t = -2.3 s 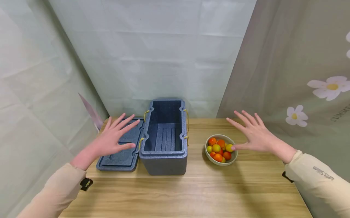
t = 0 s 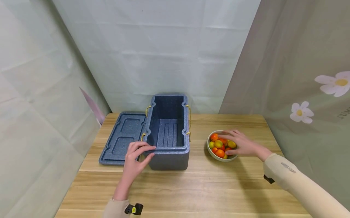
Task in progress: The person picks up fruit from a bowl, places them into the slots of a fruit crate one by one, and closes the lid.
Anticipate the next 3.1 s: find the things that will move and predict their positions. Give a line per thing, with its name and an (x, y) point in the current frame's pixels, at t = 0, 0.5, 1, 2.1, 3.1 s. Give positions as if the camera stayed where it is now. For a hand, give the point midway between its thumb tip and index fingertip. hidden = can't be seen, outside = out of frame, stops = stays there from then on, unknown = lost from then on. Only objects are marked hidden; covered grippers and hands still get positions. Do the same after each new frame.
small yellow fruit: (218, 144) (218, 144) (218, 144) (218, 131) (195, 102)
right hand: (216, 145) (212, 145) (212, 146) (212, 134) (189, 105)

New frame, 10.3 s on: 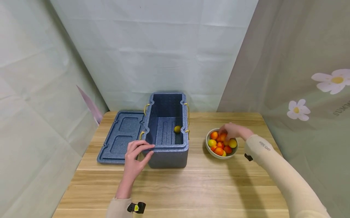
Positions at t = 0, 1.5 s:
small orange fruit: (223, 136) (193, 101)
right hand: (217, 138) (187, 102)

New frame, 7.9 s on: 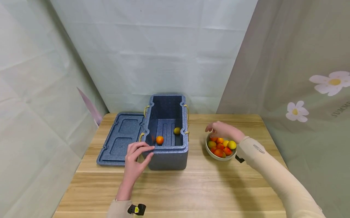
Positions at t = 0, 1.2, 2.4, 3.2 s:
small orange fruit: (218, 153) (219, 152) (211, 131) (193, 109)
right hand: (202, 135) (212, 155) (205, 133) (186, 111)

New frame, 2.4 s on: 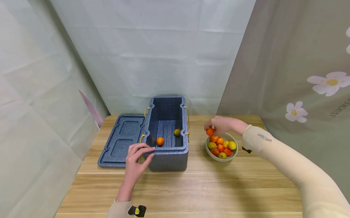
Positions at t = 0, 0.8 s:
small orange fruit: (211, 131) (192, 110)
right hand: (205, 134) (186, 112)

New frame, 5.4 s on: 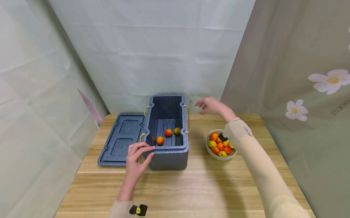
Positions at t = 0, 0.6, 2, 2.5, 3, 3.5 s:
small orange fruit: (214, 137) (214, 137) (213, 139) (213, 139) (216, 134) (215, 125)
right hand: (192, 110) (201, 124) (207, 141) (207, 141) (211, 137) (207, 127)

